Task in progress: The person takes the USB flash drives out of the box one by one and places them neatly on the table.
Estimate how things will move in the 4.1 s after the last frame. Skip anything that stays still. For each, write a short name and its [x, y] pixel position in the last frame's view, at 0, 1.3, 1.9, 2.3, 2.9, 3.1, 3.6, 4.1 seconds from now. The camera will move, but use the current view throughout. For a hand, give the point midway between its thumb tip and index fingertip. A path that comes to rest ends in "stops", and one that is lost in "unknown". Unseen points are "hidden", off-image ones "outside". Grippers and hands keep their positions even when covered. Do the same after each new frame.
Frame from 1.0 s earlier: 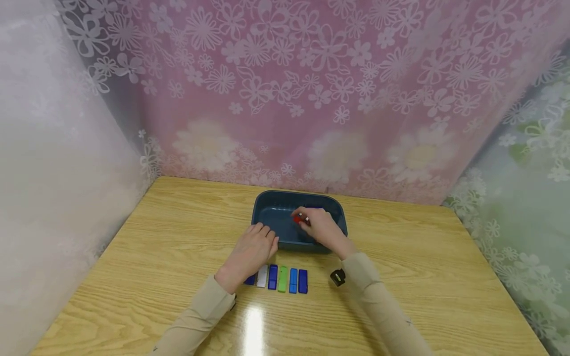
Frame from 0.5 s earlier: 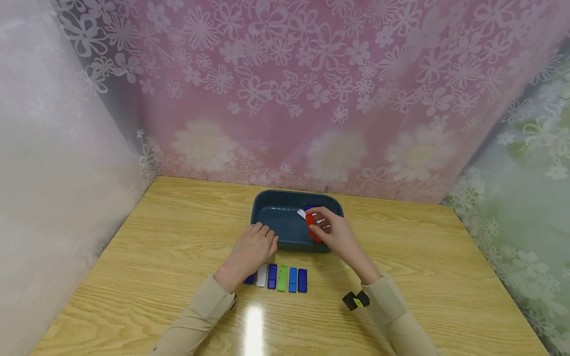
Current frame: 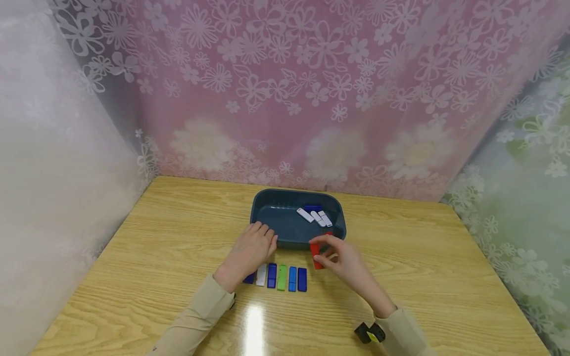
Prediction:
red USB flash drive: [316, 255] [316, 279] stops
red USB flash drive: [328, 233] [328, 233] [328, 233] [328, 233] [328, 233] [318, 238] [316, 233] [314, 222]
right hand: [318, 251] [320, 273] [317, 276] [320, 256] [324, 231] [323, 235] [323, 237] [317, 225]

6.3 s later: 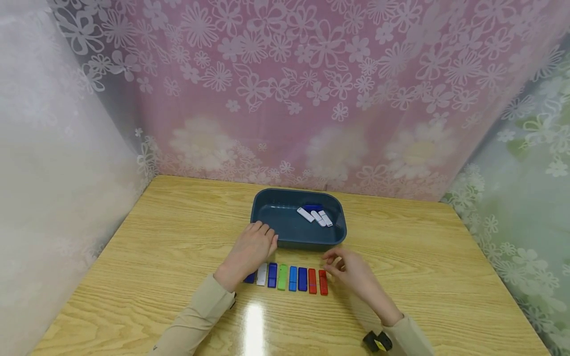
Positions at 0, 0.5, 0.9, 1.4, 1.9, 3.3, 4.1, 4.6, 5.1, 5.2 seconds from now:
white rectangular USB flash drive: [305, 215] [305, 215] [305, 215] [305, 215] [302, 215] [327, 221] [341, 264] [335, 282] stops
right hand: [330, 263] [332, 239] [322, 218] [309, 210] [305, 216] [329, 215] [344, 255] [337, 274] [338, 270] [339, 265]

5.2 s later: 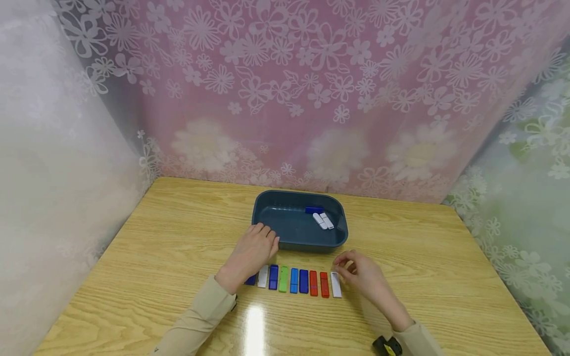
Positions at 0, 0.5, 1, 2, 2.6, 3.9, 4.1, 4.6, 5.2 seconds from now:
white rounded USB flash drive: [320, 222] [320, 222] [320, 222] [315, 222] [319, 220] [348, 279] [348, 284] stops
right hand: [340, 267] [338, 237] [324, 216] [319, 223] [320, 213] [350, 270] [351, 274] [352, 260] [345, 226]

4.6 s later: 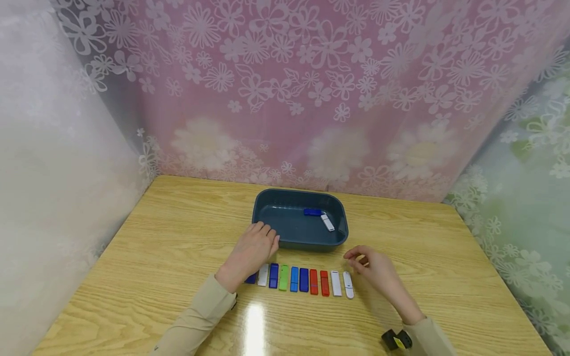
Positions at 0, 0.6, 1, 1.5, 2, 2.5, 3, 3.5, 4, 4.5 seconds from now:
dark blue USB flash drive: [313, 212] [313, 212] [313, 212] [310, 213] [311, 218] [315, 213] [323, 208] [355, 227] [361, 262] [360, 281]
right hand: [353, 259] [346, 225] [330, 214] [315, 214] [316, 220] [315, 214] [326, 206] [357, 220] [363, 254] [362, 274]

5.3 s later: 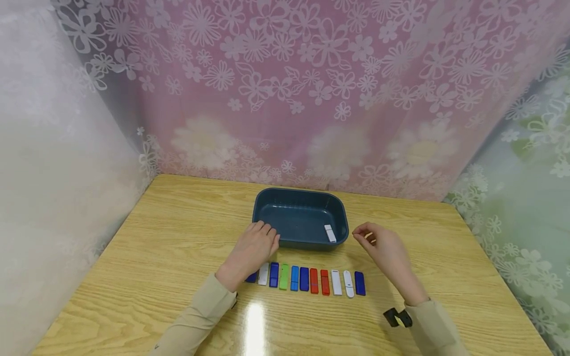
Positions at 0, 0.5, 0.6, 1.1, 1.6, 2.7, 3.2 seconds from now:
white capped USB flash drive: [330, 233] [330, 233] [330, 233] [325, 228] [320, 223] [363, 232] [371, 270]
right hand: [360, 235] [331, 219] [328, 220] [325, 228] [325, 225] [365, 223] [373, 262]

